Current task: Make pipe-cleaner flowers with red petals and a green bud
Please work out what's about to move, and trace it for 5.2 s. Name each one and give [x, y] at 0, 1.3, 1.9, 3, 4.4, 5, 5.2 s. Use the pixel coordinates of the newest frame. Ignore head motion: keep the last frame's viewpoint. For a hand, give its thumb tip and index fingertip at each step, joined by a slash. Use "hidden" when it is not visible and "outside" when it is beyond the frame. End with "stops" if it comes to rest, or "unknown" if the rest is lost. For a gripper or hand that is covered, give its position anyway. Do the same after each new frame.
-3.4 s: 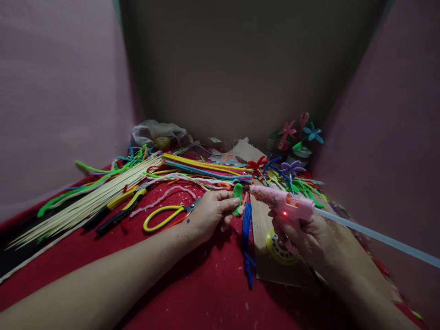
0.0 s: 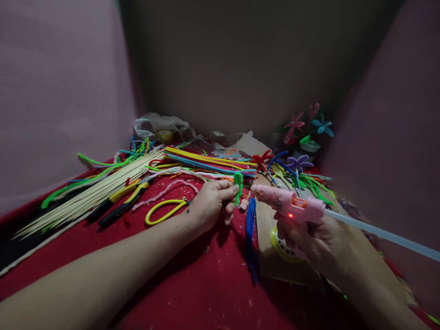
right hand: [279, 217]/[265, 200] [278, 215]/[264, 190] [278, 217]/[264, 198] [280, 219]/[262, 194] [281, 219]/[262, 195] [279, 222]/[259, 196] [279, 224]/[258, 196]

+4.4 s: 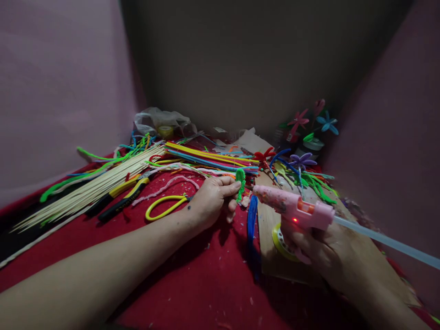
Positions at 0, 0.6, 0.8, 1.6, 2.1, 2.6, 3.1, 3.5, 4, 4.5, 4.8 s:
pink hot glue gun: [301, 211] [301, 212] [301, 213] [303, 210] [301, 213] [304, 212] [307, 211] [309, 210] [314, 210] [361, 236] [372, 247]
folded green pipe cleaner: [241, 181] [240, 179] [240, 179] [241, 181] [240, 179] [241, 180] [243, 183] [246, 187] [247, 189] [245, 188] [243, 186]
left hand: [243, 184]/[239, 194] [243, 183]/[237, 194] [243, 183]/[236, 194] [244, 185]/[238, 197] [243, 183]/[236, 193] [244, 184]/[237, 196] [246, 188]/[239, 199] [248, 191]/[240, 201] [249, 193]/[241, 203] [248, 191]/[241, 202] [247, 190]/[240, 199]
right hand: [284, 218]/[264, 193] [282, 220]/[261, 194] [282, 222]/[260, 193] [283, 215]/[262, 192] [286, 223]/[261, 195] [284, 220]/[263, 195] [288, 215]/[265, 196] [288, 220]/[270, 215] [291, 218]/[277, 203] [348, 240]/[349, 235] [359, 254]/[354, 242]

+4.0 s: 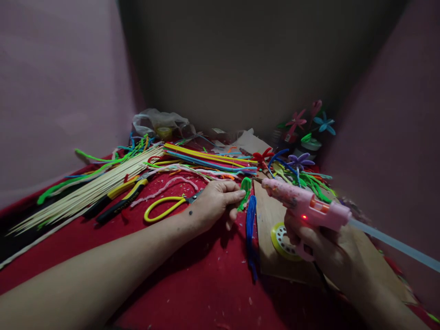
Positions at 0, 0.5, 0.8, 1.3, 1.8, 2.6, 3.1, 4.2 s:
pink hot glue gun: [311, 208] [356, 234] [364, 245] [367, 249] stops
folded green pipe cleaner: [246, 189] [244, 188] [242, 186] [244, 188] [244, 186] [256, 197] [254, 192] [257, 199]
bent green pipe cleaner: [318, 187] [318, 187] [318, 187] [315, 182] [307, 172] [268, 203] [274, 206] [268, 206]
left hand: [249, 193]/[240, 203] [247, 191]/[240, 202] [247, 190]/[239, 199] [246, 191]/[240, 201] [247, 189]/[239, 198] [261, 203]/[265, 212] [258, 199]/[256, 206] [259, 207]/[258, 212]
right hand: [290, 217]/[276, 203] [346, 239]/[347, 234] [358, 252]/[352, 240] [321, 190]/[322, 184] [328, 175]/[316, 171] [269, 198]/[270, 193] [273, 193]/[270, 199] [264, 201]/[265, 199]

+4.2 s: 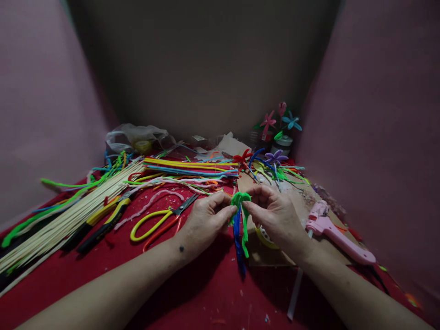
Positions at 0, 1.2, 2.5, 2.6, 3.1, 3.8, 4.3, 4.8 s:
folded green pipe cleaner: [236, 201] [236, 202] [233, 198] [234, 199] [235, 206] [231, 199] [226, 194] [227, 196]
bent green pipe cleaner: [245, 206] [241, 207] [240, 200] [241, 201] [239, 206] [236, 200] [231, 194] [233, 196]
left hand: [238, 208]/[239, 212] [238, 210]/[238, 215] [235, 204]/[234, 210] [235, 206]/[235, 211] [233, 200]/[233, 194] [224, 196]/[227, 194] [220, 189]/[222, 189] [221, 190]/[222, 190]
right hand: [243, 202]/[244, 199] [244, 201]/[246, 206] [232, 209]/[234, 211] [231, 211]/[234, 211] [237, 219]/[243, 220] [246, 202]/[250, 200] [259, 189]/[266, 200] [264, 184]/[270, 205]

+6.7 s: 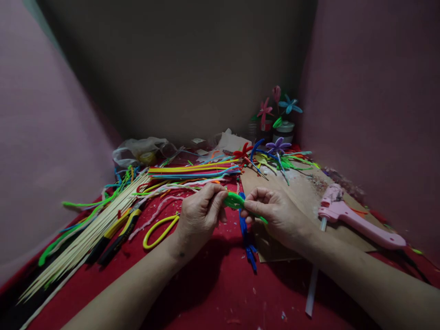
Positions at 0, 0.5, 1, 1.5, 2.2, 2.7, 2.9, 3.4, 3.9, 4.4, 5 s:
folded green pipe cleaner: [233, 202] [233, 203] [237, 191] [236, 197] stops
bent green pipe cleaner: [237, 199] [236, 201] [241, 191] [239, 195] stops
left hand: [227, 194]/[229, 200] [227, 194]/[228, 201] [224, 186]/[222, 185] [228, 191]/[228, 193] [227, 191]/[226, 193] [226, 189]/[226, 193] [227, 190]/[225, 193] [228, 191]/[227, 195] [228, 192]/[227, 194] [225, 188]/[227, 185] [227, 192]/[227, 193]
right hand: [241, 202]/[248, 204] [241, 203]/[248, 207] [254, 197]/[253, 203] [254, 202]/[250, 205] [251, 202]/[249, 205] [246, 203]/[247, 200] [247, 203]/[244, 205] [245, 204]/[246, 203] [249, 203]/[247, 203] [255, 202]/[250, 202] [254, 203]/[250, 204]

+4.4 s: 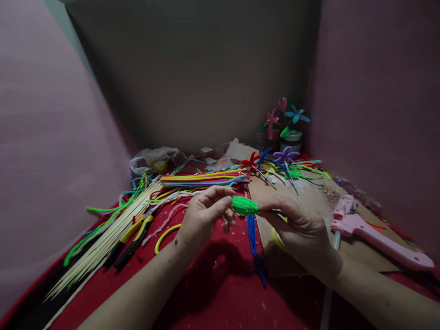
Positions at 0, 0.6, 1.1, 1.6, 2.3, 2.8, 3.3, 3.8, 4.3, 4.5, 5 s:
folded green pipe cleaner: [243, 206] [245, 209] [245, 211] [243, 208] [245, 211] [249, 196] [243, 202] [247, 213] [244, 198] [232, 191] [232, 191]
bent green pipe cleaner: [246, 204] [248, 207] [248, 209] [246, 206] [247, 209] [252, 195] [245, 201] [250, 214] [246, 197] [233, 190] [234, 190]
left hand: [235, 198]/[236, 195] [236, 202]/[236, 203] [237, 203]/[235, 205] [230, 193]/[232, 193] [234, 205]/[236, 212] [240, 204]/[239, 203] [251, 213]/[255, 221] [249, 211]/[249, 221] [241, 211]/[243, 215] [222, 204]/[230, 197] [227, 200]/[230, 207]
right hand: [263, 212]/[259, 212] [263, 213]/[258, 214] [263, 213]/[258, 217] [257, 211]/[255, 213] [258, 213]/[254, 215] [260, 203]/[264, 198] [252, 209]/[257, 212] [249, 218]/[254, 210] [253, 214]/[253, 208] [262, 198]/[274, 202] [275, 184]/[278, 201]

